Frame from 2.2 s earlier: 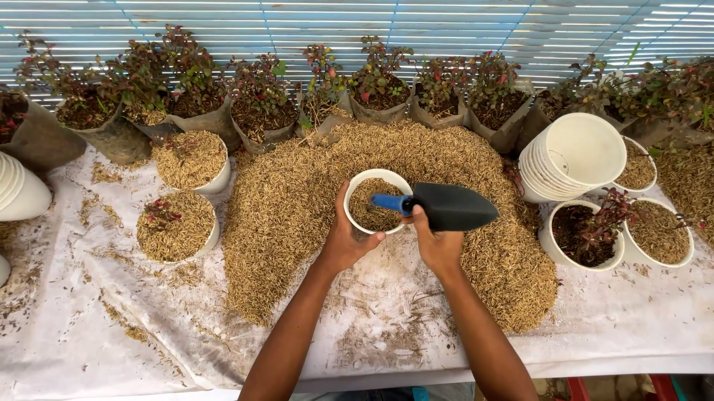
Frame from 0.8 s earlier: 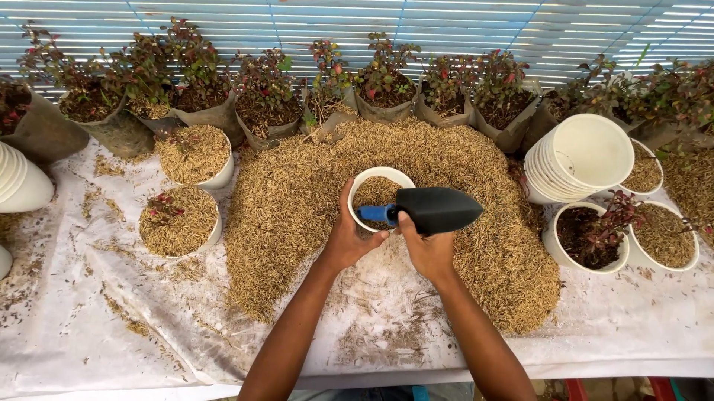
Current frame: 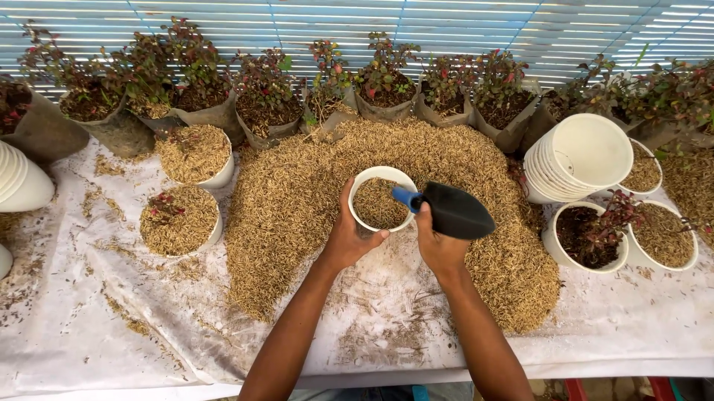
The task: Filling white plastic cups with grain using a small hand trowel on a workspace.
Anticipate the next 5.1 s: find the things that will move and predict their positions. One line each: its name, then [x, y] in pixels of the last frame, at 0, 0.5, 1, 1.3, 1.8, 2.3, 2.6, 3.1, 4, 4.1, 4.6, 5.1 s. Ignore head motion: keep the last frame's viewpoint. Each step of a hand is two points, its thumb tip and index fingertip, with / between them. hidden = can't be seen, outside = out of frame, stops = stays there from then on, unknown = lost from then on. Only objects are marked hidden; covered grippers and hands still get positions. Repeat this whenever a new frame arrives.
black hand trowel with blue handle: [444, 208] [441, 208] [427, 205] [421, 207] [426, 210] [451, 206] [446, 203] [448, 188] [404, 190] [416, 190] [440, 203] [431, 191]
right hand: [423, 201]/[421, 200] [416, 209]/[413, 206] [405, 206]/[405, 195] [399, 210]/[398, 199] [406, 210]/[394, 221] [426, 204]/[417, 223] [417, 201]/[417, 205] [425, 189]/[414, 197] [383, 196]/[381, 185] [389, 200]/[388, 190] [413, 202]/[408, 222] [405, 199]/[402, 189]

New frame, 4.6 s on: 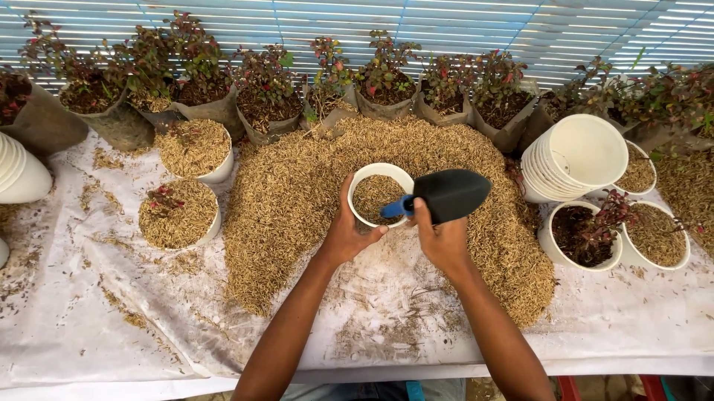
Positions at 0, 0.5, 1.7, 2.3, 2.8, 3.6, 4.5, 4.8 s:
black hand trowel with blue handle: [438, 198] [430, 187] [469, 185] [453, 206] [443, 244] [450, 208] [441, 225] [433, 230]
left hand: [389, 229]/[350, 174] [390, 229]/[350, 174] [388, 231]/[349, 176] [380, 230]/[351, 183] [377, 221]/[364, 189] [378, 225]/[355, 183] [421, 233]/[394, 192] [416, 231]/[410, 194]
right hand: [412, 198]/[407, 217] [404, 194]/[402, 185] [452, 183]/[440, 174] [443, 227]/[436, 226] [453, 274]/[453, 257] [461, 236]/[463, 218] [446, 257]/[448, 240] [435, 261]/[438, 242]

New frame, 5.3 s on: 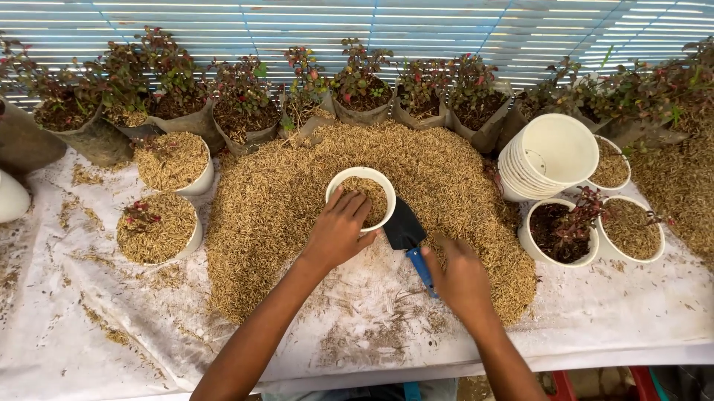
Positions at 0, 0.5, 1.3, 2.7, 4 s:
small reddish plant cutting: [493, 176] [493, 176] [498, 193] [367, 189] [363, 182]
left hand: [377, 233]/[371, 206] [377, 229]/[370, 200] [378, 230]/[370, 200] [349, 205]/[351, 193] [360, 199]/[360, 192]
right hand: [426, 250]/[432, 237] [495, 200]/[500, 206] [502, 196]/[505, 193] [373, 193]/[375, 191] [416, 234]/[425, 226]

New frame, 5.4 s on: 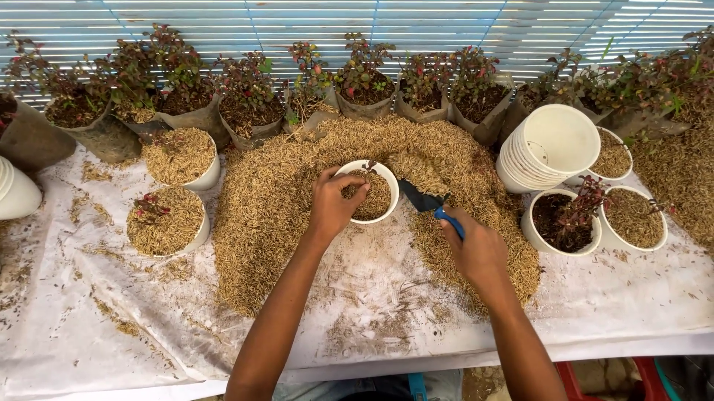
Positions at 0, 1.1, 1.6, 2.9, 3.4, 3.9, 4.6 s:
black hand trowel with blue handle: [430, 205] [448, 214] [425, 213] [411, 193] [419, 207] [411, 221] [453, 219]
right hand: [441, 226]/[441, 217] [462, 247]/[461, 233] [435, 237]/[434, 227] [431, 216]/[429, 207] [444, 232]/[444, 228] [439, 240]/[439, 242] [472, 248]/[473, 239]

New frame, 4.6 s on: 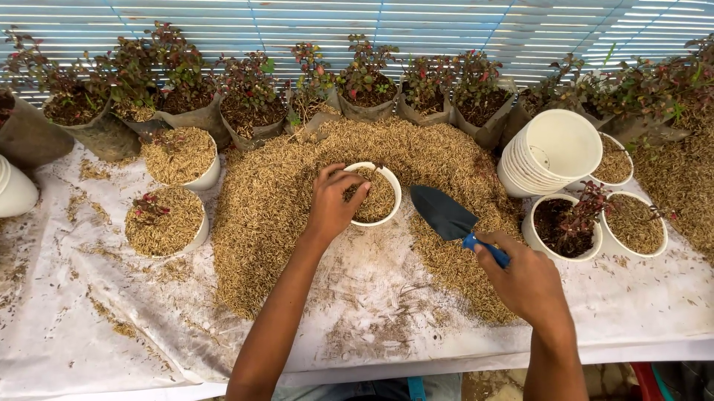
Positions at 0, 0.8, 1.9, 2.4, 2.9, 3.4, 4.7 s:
black hand trowel with blue handle: [455, 223] [419, 197] [427, 198] [411, 186] [412, 196] [424, 210] [445, 241]
right hand: [474, 253]/[474, 243] [425, 216]/[425, 206] [443, 221]/[440, 212] [433, 217]/[429, 200] [436, 226]/[432, 211] [451, 237]/[447, 226] [466, 268]/[459, 259]

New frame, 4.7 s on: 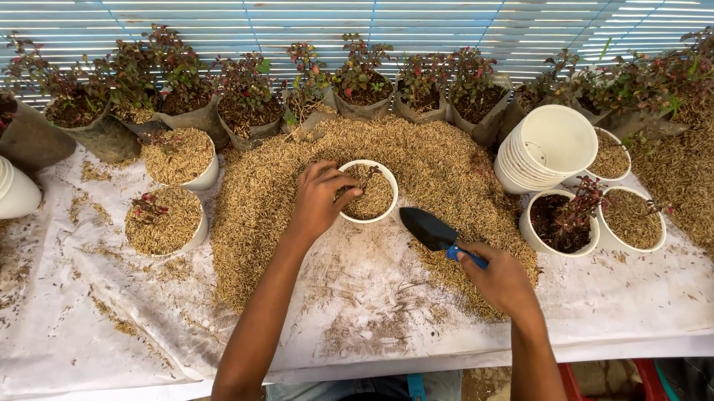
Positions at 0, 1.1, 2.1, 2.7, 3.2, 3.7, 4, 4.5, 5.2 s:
black hand trowel with blue handle: [441, 237] [449, 217] [395, 230] [398, 229] [444, 236] [416, 188] [415, 187] [408, 185] [402, 190]
left hand: [359, 191]/[358, 184] [324, 192]/[334, 182] [344, 198]/[351, 178] [353, 201]/[356, 180] [364, 193]/[359, 179] [372, 184]/[369, 177] [366, 188]/[365, 182] [366, 189]/[364, 182] [359, 192]/[358, 183]
right hand: [462, 264]/[455, 255] [469, 245]/[467, 236] [428, 255]/[418, 244] [430, 255]/[422, 242] [460, 259]/[462, 251] [423, 214]/[425, 202] [422, 209]/[424, 201] [428, 216]/[429, 198] [427, 224]/[421, 207]

